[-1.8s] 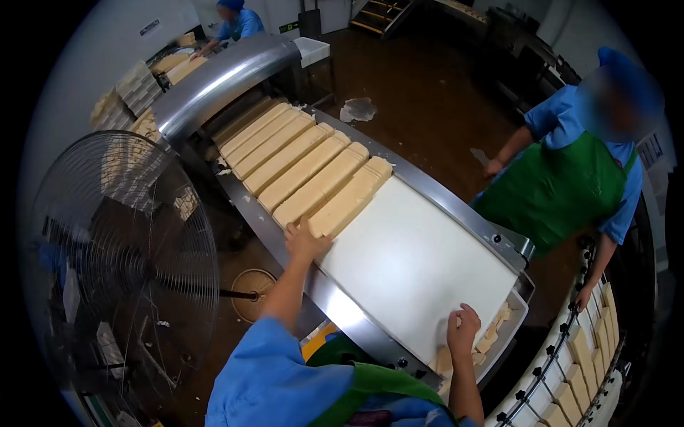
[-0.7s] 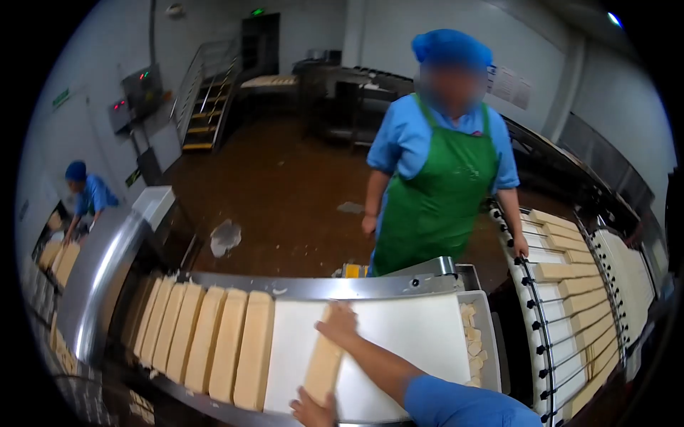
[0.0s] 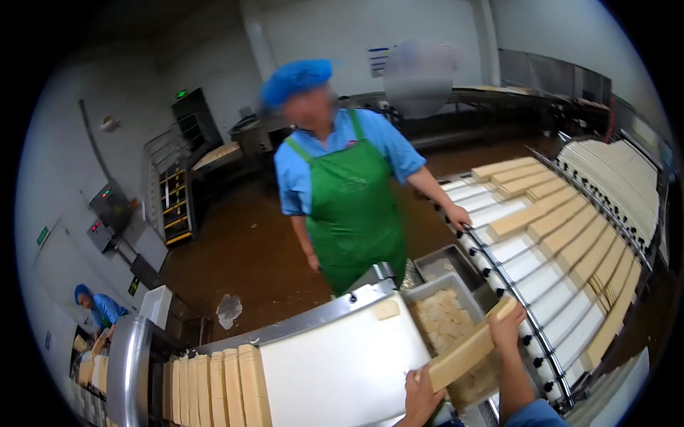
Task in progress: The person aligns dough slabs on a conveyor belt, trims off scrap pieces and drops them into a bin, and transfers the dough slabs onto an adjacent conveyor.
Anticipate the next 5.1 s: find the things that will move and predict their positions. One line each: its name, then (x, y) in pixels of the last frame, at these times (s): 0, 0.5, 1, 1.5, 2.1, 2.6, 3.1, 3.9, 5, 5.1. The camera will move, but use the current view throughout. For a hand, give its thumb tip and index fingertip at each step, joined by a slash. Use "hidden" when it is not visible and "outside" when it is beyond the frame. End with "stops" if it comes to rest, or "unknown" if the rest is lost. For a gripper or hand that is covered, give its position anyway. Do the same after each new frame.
long dough slab: (470, 348) (561, 349) (576, 340) (588, 324) (585, 325) hidden hidden hidden hidden hidden
long dough slab: (234, 389) (234, 389) (234, 389) (234, 389) (234, 389) (234, 389) (234, 389) (234, 389) (293, 394) (302, 389)
small dough scrap: hidden hidden hidden hidden hidden hidden hidden outside (392, 402) (392, 402)
left hand: (444, 387)/(428, 364) (551, 373)/(556, 344) (567, 368)/(571, 346) (572, 350)/(581, 331) (572, 350)/(577, 328) (544, 413)/(561, 391) (540, 422)/(554, 401) outside (301, 418)/(273, 420) (306, 417)/(284, 416)
right hand: (492, 316)/(516, 301) (590, 313)/(601, 315) (600, 299)/(603, 303) (608, 295)/(615, 297) (601, 286)/(608, 281) (568, 290)/(572, 279) (518, 323)/(521, 306) (452, 360)/(449, 343) (263, 362)/(271, 343) (278, 357)/(289, 338)

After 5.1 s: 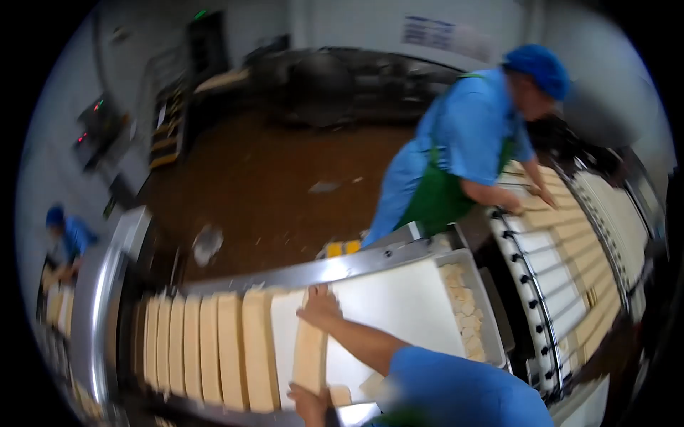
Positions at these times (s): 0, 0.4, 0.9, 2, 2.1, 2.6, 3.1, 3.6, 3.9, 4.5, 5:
long dough slab: (310, 350) (424, 320) (563, 314) (588, 303) stops
long dough slab: (232, 351) (232, 351) (232, 351) (232, 351) (232, 351) (232, 351) (232, 351) (278, 349) (279, 344) (285, 347) (403, 322)
small dough scrap: hidden hidden hidden (571, 315) (566, 311) (518, 326) hidden hidden hidden hidden hidden
left hand: (327, 387)/(296, 385) (400, 363)/(374, 351) (539, 340)/(542, 313) (566, 319)/(572, 306) (561, 315)/(566, 301) (518, 333)/(516, 316) (473, 360)/(465, 346) (314, 397)/(287, 401) (303, 393)/(269, 393) (309, 385)/(274, 386) (395, 373)/(370, 360)
right hand: (301, 312)/(314, 289) (422, 285)/(446, 276) (573, 298)/(581, 303) (584, 309)/(589, 303) (577, 324)/(580, 318) (553, 345)/(552, 343) (536, 323)/(537, 311) (470, 346)/(469, 343) (377, 362)/(378, 359) (266, 317)/(272, 294) (402, 296)/(423, 278)

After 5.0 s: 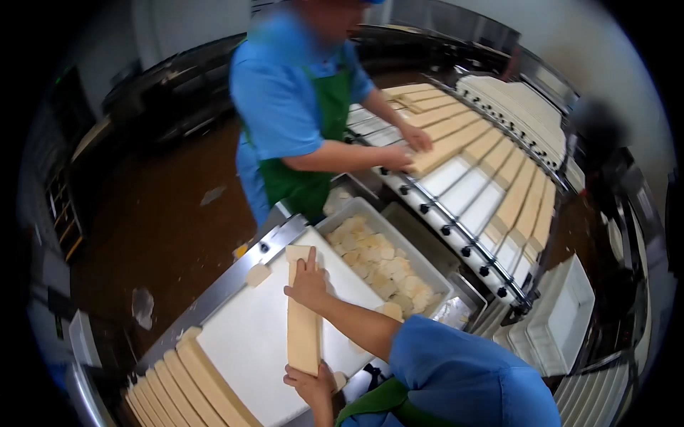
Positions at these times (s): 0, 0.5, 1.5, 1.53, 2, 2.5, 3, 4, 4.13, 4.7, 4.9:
long dough slab: (303, 315) (444, 238) (488, 197) stops
long dough slab: (214, 384) (214, 384) (214, 384) (214, 384) (214, 384) (236, 378) (245, 378) (406, 225) (418, 204) (452, 170) (495, 187)
left hand: (323, 366)/(293, 364) (433, 276)/(422, 249) (460, 243)/(451, 229) (454, 248)/(444, 234) (343, 350)/(337, 345) (284, 417)/outside (285, 407)/(255, 419) (397, 271)/(382, 246) (416, 236)/(405, 213) (438, 185)/(436, 174) (438, 193)/(433, 181)
right hand: (288, 289)/(302, 261) (470, 199)/(483, 196) (477, 192)/(488, 179) (473, 194)/(483, 180) (391, 262)/(392, 258) (280, 336)/(278, 322) (201, 355)/(196, 331) (435, 189)/(451, 183) (445, 172)/(460, 170) (452, 166)/(461, 156) (456, 182)/(460, 167)

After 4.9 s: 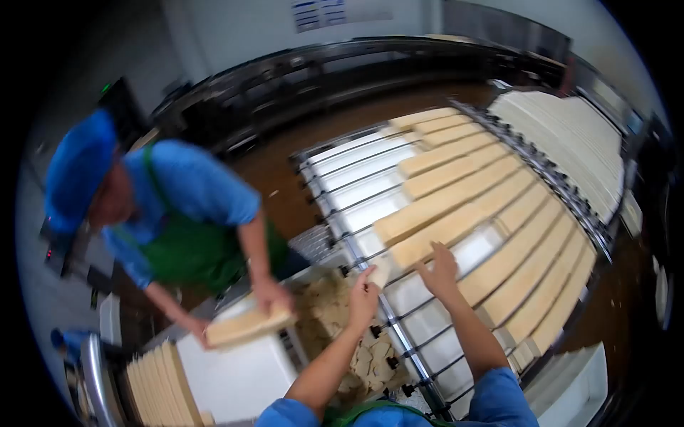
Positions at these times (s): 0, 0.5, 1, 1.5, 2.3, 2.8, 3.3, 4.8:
long dough slab: (157, 392) (157, 392) (157, 392) (157, 392) (157, 392) (157, 392) (157, 392) (199, 384)
left hand: (376, 284)/(375, 267) outside outside outside outside outside outside (214, 415)/(195, 414)
right hand: (418, 265)/(433, 243) (389, 337)/(387, 316) (390, 328)/(387, 311) (391, 327)/(392, 310) (393, 326)/(391, 310) (392, 328)/(390, 311) (393, 326)/(390, 310) (174, 358)/(176, 341)

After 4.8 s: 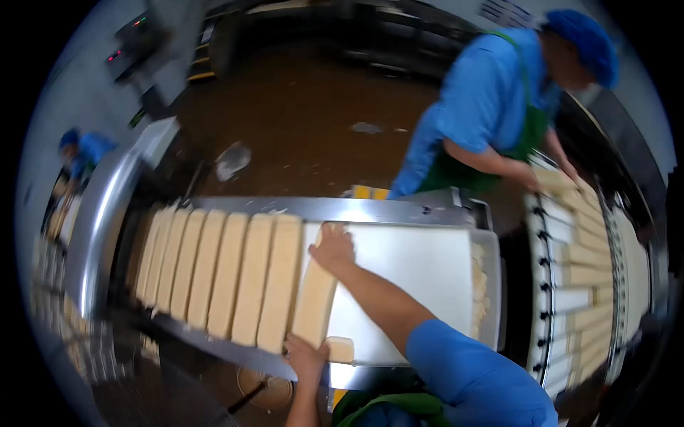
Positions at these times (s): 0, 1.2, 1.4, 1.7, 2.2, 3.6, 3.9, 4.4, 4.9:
long dough slab: (317, 294) (588, 301) (588, 299) (593, 297) (595, 295) hidden hidden hidden hidden
long dough slab: (251, 280) (251, 280) (251, 280) (251, 280) (251, 280) (251, 280) (251, 280) (320, 289) (327, 287)
left hand: (326, 346)/(287, 335) (561, 310)/(570, 292) (559, 306)/(568, 294) (565, 306)/(573, 294) (570, 304)/(580, 290) (502, 335)/(496, 325) (487, 352)/(486, 341) (325, 356)/(290, 348) (343, 344)/(304, 330)
right hand: (312, 248)/(328, 226) (589, 290)/(586, 296) (594, 288)/(590, 294) (597, 289)/(594, 293) (587, 294)/(598, 290) (591, 305)/(596, 302) (523, 349)/(527, 353) (442, 345)/(443, 328) (329, 255)/(338, 228)

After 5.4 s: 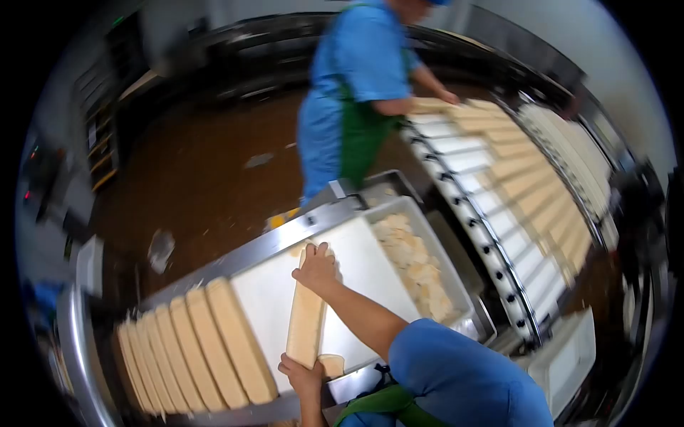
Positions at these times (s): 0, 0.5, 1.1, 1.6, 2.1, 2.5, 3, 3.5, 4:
long dough slab: (307, 310) (510, 262) (574, 285) (578, 277) (577, 274) (565, 280) hidden hidden hidden
long dough slab: (216, 348) (216, 348) (216, 348) (216, 348) (216, 348) (216, 348) (216, 348) (216, 348) (263, 325)
left hand: (317, 363)/(283, 354) (449, 309)/(445, 279) (540, 333)/(551, 315) (545, 322)/(555, 306) (539, 320)/(551, 305) (541, 317)/(553, 296) (472, 292)/(470, 272) (316, 385)/(302, 390) (299, 377)/(270, 383)
right hand: (296, 273)/(312, 250) (504, 247)/(520, 243) (565, 270)/(562, 276) (567, 269)/(568, 267) (566, 263)/(573, 258) (583, 263)/(585, 261) (534, 248)/(532, 242) (504, 232)/(498, 229) (335, 359)/(329, 351)

